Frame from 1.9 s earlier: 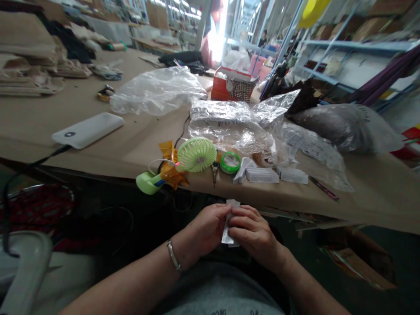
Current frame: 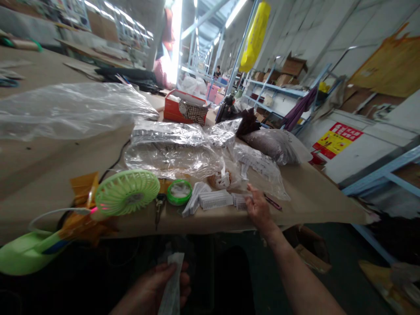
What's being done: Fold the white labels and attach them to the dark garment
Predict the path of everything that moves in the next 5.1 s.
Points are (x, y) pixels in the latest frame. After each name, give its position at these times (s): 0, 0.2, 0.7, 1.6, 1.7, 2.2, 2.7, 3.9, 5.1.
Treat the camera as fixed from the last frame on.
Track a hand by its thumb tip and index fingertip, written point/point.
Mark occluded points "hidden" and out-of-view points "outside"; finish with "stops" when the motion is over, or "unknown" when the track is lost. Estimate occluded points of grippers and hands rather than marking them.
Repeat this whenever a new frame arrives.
white labels: (171, 290) (171, 291) (170, 295) (164, 297) (164, 300) outside outside (158, 256) (155, 254)
right hand: (248, 198)/(247, 186) (247, 211)/(245, 202) (252, 220)/(245, 217) (173, 309)/outside (173, 310)/outside (182, 293)/(175, 269) (174, 313)/(164, 299) (163, 252)/(168, 257) (163, 235)/(162, 240)

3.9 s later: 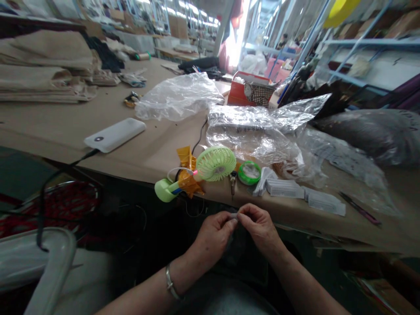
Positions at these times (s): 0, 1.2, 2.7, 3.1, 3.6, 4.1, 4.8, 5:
white labels: hidden hidden (265, 198) (248, 232) (245, 237) (246, 238) (245, 245) (244, 245)
left hand: (238, 222)/(242, 227) (230, 203)/(235, 210) (251, 220)/(254, 225) (257, 219)/(259, 220) (254, 224)/(257, 227) (257, 226)/(260, 229) (255, 229)/(256, 234) (256, 230)/(256, 235)
right hand: (238, 215)/(240, 221) (237, 202)/(236, 206) (269, 212)/(265, 214) (271, 225)/(265, 212) (283, 205)/(278, 202) (252, 248)/(245, 252) (305, 215)/(319, 199) (312, 217)/(313, 204)

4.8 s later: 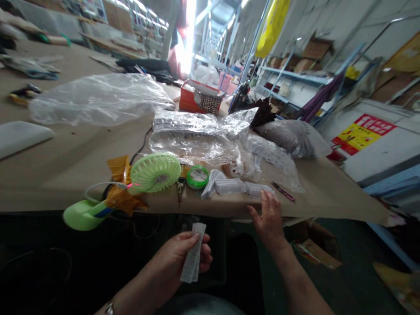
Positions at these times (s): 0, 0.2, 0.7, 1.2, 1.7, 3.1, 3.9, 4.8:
white labels: (193, 254) (193, 254) (191, 254) (182, 252) (182, 256) (185, 266) (180, 230) (177, 224)
left hand: (203, 234)/(206, 239) (204, 235)/(206, 240) (202, 235)/(205, 239) (197, 241)/(196, 238) (194, 237)/(197, 239) (197, 245)/(200, 252) (186, 234)/(189, 239) (177, 215)/(181, 223)
right hand: (248, 208)/(256, 192) (254, 209)/(254, 197) (258, 209)/(254, 205) (189, 261)/(180, 267) (195, 255)/(188, 248) (195, 243)/(187, 231) (185, 228)/(188, 233) (182, 213)/(182, 218)

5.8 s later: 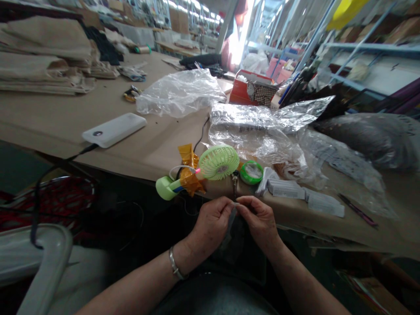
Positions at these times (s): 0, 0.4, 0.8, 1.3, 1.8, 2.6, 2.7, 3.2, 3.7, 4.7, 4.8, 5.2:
white labels: hidden hidden (265, 192) (260, 222) (251, 229) (252, 233) (252, 234) (248, 237) (249, 239) (243, 238) (244, 239) (247, 250)
left hand: (233, 206)/(236, 215) (232, 220)/(234, 216) (237, 223)/(241, 227) (265, 216)/(265, 220) (256, 220)/(253, 223) (264, 223)/(265, 226) (264, 224)/(264, 227) (255, 225)/(255, 229) (256, 225)/(257, 231) (253, 228)/(253, 231) (252, 226)/(253, 231) (261, 235)/(262, 245)
right hand: (237, 207)/(237, 205) (266, 203)/(265, 194) (267, 202)/(264, 201) (263, 236)/(257, 240) (279, 207)/(277, 196) (257, 244)/(251, 249) (256, 246)/(251, 251) (304, 216)/(314, 202) (306, 223)/(299, 217) (247, 253)/(240, 250) (253, 249)/(251, 238) (254, 226)/(256, 230)

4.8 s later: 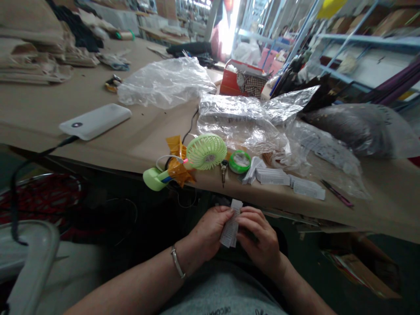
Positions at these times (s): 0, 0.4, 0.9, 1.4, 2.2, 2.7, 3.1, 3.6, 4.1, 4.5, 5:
white labels: (231, 224) (234, 234) (229, 236) (233, 246) (227, 233) (226, 230) (224, 224) (221, 202) stops
left hand: (239, 212)/(240, 216) (247, 218)/(248, 227) (243, 224)/(243, 233) (250, 236)/(247, 242) (243, 223)/(240, 234) (240, 220)/(235, 231) (236, 217)/(234, 227) (228, 203)/(230, 209) (221, 193)/(226, 199) stops
right hand: (239, 232)/(237, 222) (241, 211)/(244, 215) (242, 218)/(238, 210) (243, 238)/(237, 231) (239, 220)/(234, 206) (235, 215)/(230, 210) (232, 209)/(233, 212) (227, 200)/(229, 205) (227, 193)/(227, 197) (227, 191)/(226, 195) (227, 189)/(226, 194)

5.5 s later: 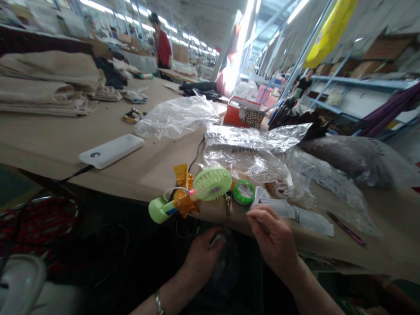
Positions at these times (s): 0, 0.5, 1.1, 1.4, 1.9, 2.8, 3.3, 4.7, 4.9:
white labels: hidden hidden (257, 206) (258, 218) (246, 256) (250, 261) (250, 268) (245, 268) (251, 271)
left hand: (225, 239)/(229, 232) (223, 253)/(227, 253) (233, 257)/(236, 259) (249, 245)/(250, 250) (255, 243)/(256, 244) (260, 250)/(262, 254) (264, 259)/(266, 264) (254, 253)/(258, 259) (262, 261)/(265, 263)
right hand: (251, 219)/(246, 217) (262, 197)/(260, 196) (259, 221)/(255, 215) (262, 235)/(256, 236) (270, 233)/(270, 216) (255, 279)/(249, 285) (257, 285)/(252, 295) (313, 242)/(309, 239) (269, 274)/(263, 274)

